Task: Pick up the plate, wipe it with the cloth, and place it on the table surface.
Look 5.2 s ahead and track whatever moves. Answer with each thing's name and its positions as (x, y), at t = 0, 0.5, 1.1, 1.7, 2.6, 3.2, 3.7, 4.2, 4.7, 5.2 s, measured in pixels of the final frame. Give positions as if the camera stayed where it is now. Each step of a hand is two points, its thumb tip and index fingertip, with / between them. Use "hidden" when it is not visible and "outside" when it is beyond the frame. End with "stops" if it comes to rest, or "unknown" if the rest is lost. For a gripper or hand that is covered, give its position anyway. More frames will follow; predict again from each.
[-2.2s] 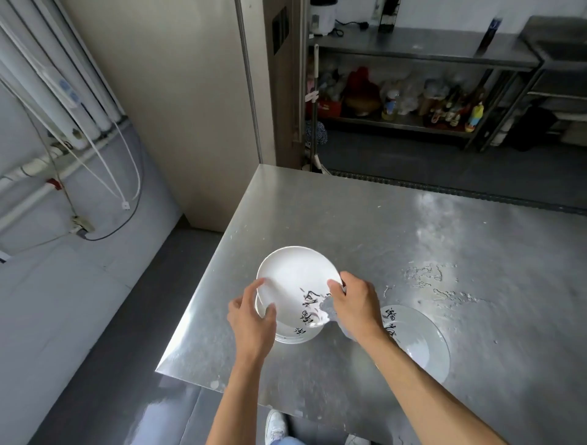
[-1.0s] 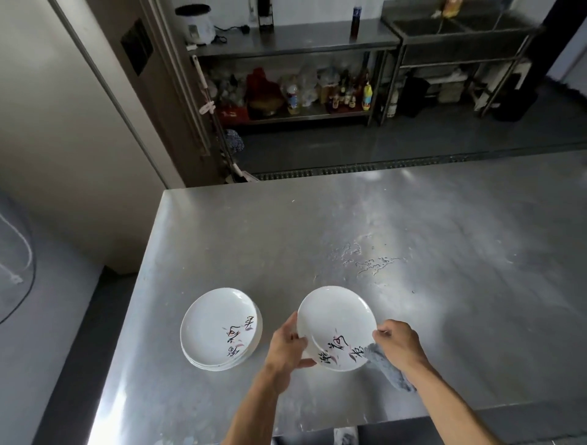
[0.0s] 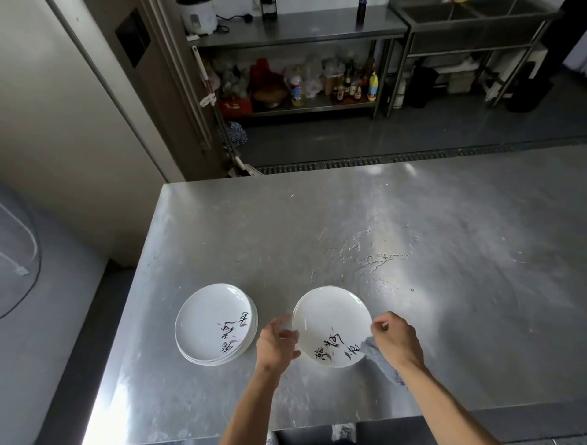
white plate with black calligraphy: (214, 322) (214, 322) (214, 322) (214, 322) (208, 321) (206, 323) (194, 321) (194, 317) (173, 316) (173, 318)
gray cloth: (381, 360) (324, 338) (248, 357) (239, 347) (241, 325) (241, 322) (226, 309) (194, 290) (158, 334) (195, 283)
left hand: (293, 333)/(291, 317) (241, 359)/(251, 361) (153, 442)/(161, 406) (167, 382)/(167, 366) (179, 351)/(184, 339) (189, 351)/(180, 330) (183, 353)/(171, 325) (177, 348)/(170, 309) (160, 351)/(155, 320) (155, 353)/(147, 315)
right hand: (374, 325)/(372, 326) (317, 305)/(312, 312) (234, 325)/(229, 331) (228, 315)/(226, 322) (240, 314)/(238, 301) (240, 312)/(236, 301) (228, 313)/(225, 296) (196, 310)/(191, 286) (186, 337)/(167, 340) (220, 302)/(194, 289)

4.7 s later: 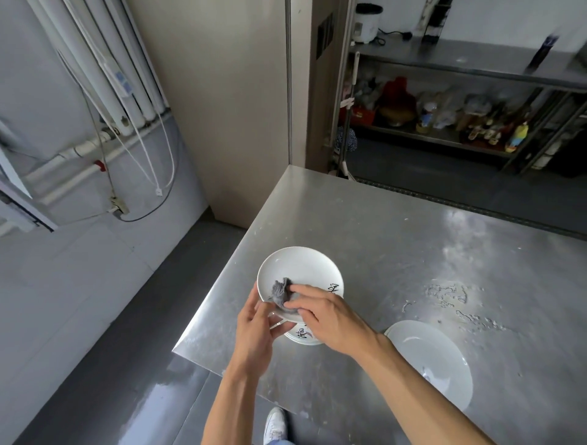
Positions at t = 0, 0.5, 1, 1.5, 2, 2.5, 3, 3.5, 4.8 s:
white plate with black calligraphy: (300, 284) (303, 286) (299, 285) (279, 288) (314, 292) (286, 286) (276, 277) (296, 275) (300, 291)
gray cloth: (283, 293) (322, 264) (276, 283) (301, 297) (305, 267) (286, 305) (314, 306) (313, 301) (308, 276)
left hand: (278, 307)/(281, 280) (277, 308)/(279, 273) (272, 300)/(278, 273) (255, 306)/(256, 276) (287, 306)/(292, 270) (259, 304)/(261, 274) (256, 296)/(251, 269) (269, 287)/(258, 273) (282, 298)/(282, 288)
right hand: (304, 307)/(287, 302) (338, 290)/(319, 268) (295, 298)/(280, 278) (329, 305)/(305, 296) (319, 280)/(312, 257) (304, 307)/(292, 304) (313, 304)/(311, 277) (312, 289)/(321, 289) (303, 287)/(306, 263)

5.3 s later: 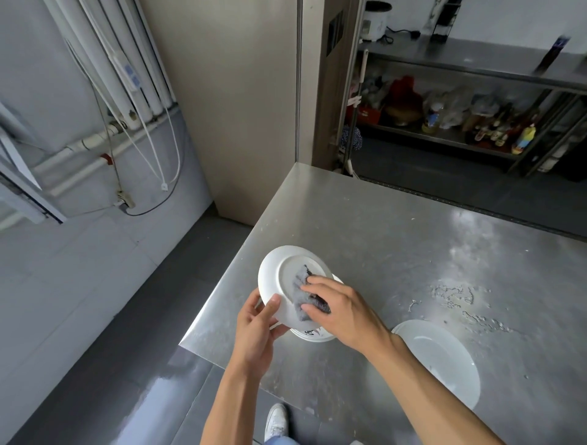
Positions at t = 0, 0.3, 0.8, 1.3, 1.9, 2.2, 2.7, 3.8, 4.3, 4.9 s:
white plate with black calligraphy: (296, 287) (306, 291) (294, 287) (307, 292) (282, 275) (277, 277) (311, 304) (275, 296) (309, 295) (296, 288)
gray cloth: (308, 292) (322, 275) (303, 289) (325, 278) (286, 295) (322, 290) (322, 268) (286, 311) (335, 272) (295, 293)
left hand: (283, 295)/(283, 285) (287, 295)/(288, 283) (280, 291)/(283, 281) (289, 295)/(290, 282) (267, 280)/(272, 273) (257, 288)/(260, 276) (286, 300)/(292, 289) (249, 299)/(261, 292) (285, 289)/(291, 283) (272, 286)/(283, 282)
right hand: (307, 304)/(305, 283) (322, 280)/(322, 266) (298, 293)/(290, 280) (328, 287)/(323, 275) (288, 309)/(278, 293) (324, 300)/(318, 286) (322, 267)/(315, 254) (296, 323)/(285, 321) (338, 272)/(330, 263) (303, 300)/(289, 293)

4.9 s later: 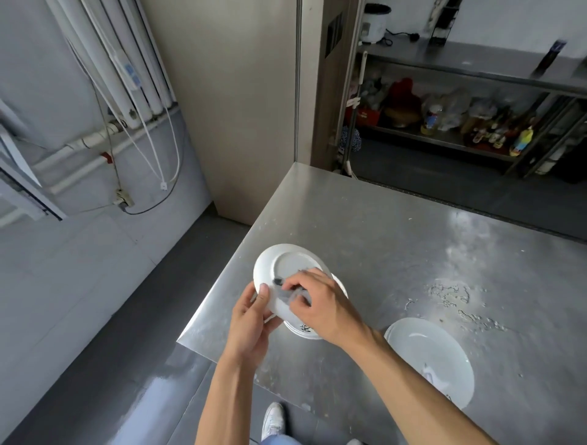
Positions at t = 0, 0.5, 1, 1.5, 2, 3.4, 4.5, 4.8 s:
white plate with black calligraphy: (293, 284) (290, 287) (321, 297) (389, 310) (436, 357) (431, 360) stops
white plate with black calligraphy: (310, 328) (310, 328) (310, 328) (310, 328) (310, 328) (310, 328) (311, 300) (310, 300)
gray cloth: (292, 289) (328, 347) (353, 335) (417, 356) (471, 425) (447, 349) (324, 313) (324, 312)
left hand: (269, 282)/(280, 279) (276, 287)/(278, 287) (285, 298)/(275, 293) (347, 324)/(351, 305) (387, 353)/(401, 338) (371, 332)/(375, 325) (273, 309)/(276, 293) (273, 306)/(276, 292)
right hand: (299, 296)/(286, 289) (315, 316)/(316, 297) (355, 297)/(367, 308) (425, 327)/(436, 342) (478, 395)/(475, 370) (453, 324)/(454, 316) (330, 310)/(336, 302) (333, 309)/(337, 307)

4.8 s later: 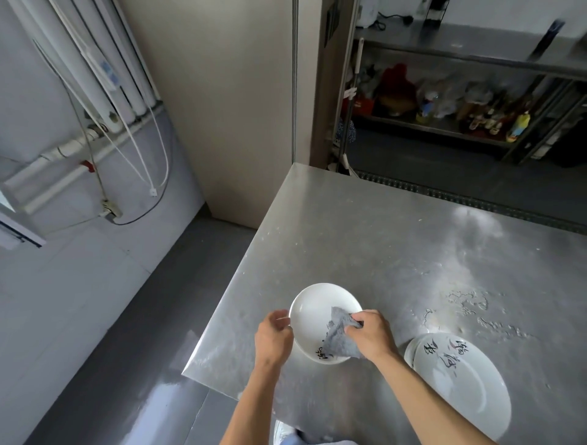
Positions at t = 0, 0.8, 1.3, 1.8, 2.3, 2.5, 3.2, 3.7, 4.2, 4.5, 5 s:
white plate with black calligraphy: (326, 322) (324, 326) (331, 323) (342, 325) (332, 318) (319, 311) (333, 330) (302, 325) (333, 346) (306, 333) (282, 315)
gray cloth: (341, 334) (338, 332) (346, 319) (359, 301) (303, 314) (307, 319) (298, 307) (295, 339) (309, 293) (278, 337) (334, 340)
left hand: (286, 332)/(288, 315) (296, 340)/(297, 323) (303, 342)/(304, 323) (309, 343)/(311, 322) (298, 330)/(296, 310) (287, 327)/(283, 308) (296, 332)/(295, 309) (266, 339)/(267, 316) (294, 341)/(293, 311) (269, 348)/(272, 321) (254, 339)/(244, 318)
right hand: (350, 329)/(355, 328) (343, 328)/(344, 318) (344, 332)/(344, 322) (360, 314)/(357, 300) (308, 332)/(309, 331) (318, 333)/(322, 336) (313, 321)/(292, 305) (314, 347)/(295, 345) (323, 310)/(307, 292) (300, 346)/(277, 339) (331, 329)/(330, 309)

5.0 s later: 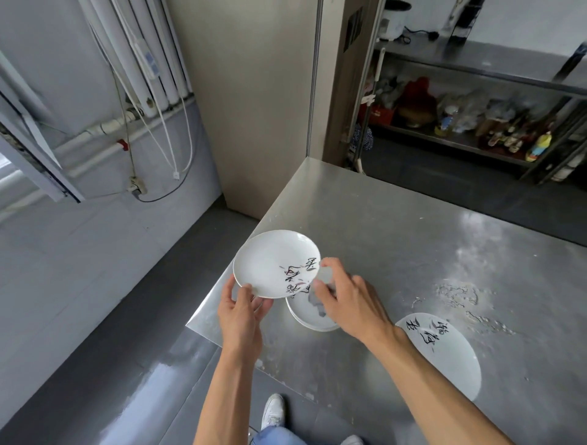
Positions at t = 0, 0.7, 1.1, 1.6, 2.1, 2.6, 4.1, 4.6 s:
white plate with black calligraphy: (277, 263) (317, 267) (325, 282) (319, 282) (315, 288) (311, 278) (297, 259) (306, 267)
gray cloth: (320, 292) (333, 291) (336, 299) (345, 273) (312, 274) (325, 267) (298, 279) (339, 253)
left hand: (252, 286)/(245, 268) (286, 272)/(277, 272) (296, 299)/(309, 286) (297, 294)/(296, 282) (293, 297)/(295, 284) (288, 286)/(289, 275) (279, 271)/(282, 262) (287, 278)/(285, 268)
right hand: (318, 282)/(319, 267) (334, 282)/(335, 275) (335, 286)/(336, 281) (355, 255)/(345, 253) (304, 286)/(314, 240) (326, 271)/(323, 257) (309, 287)/(295, 269) (348, 260)/(338, 248)

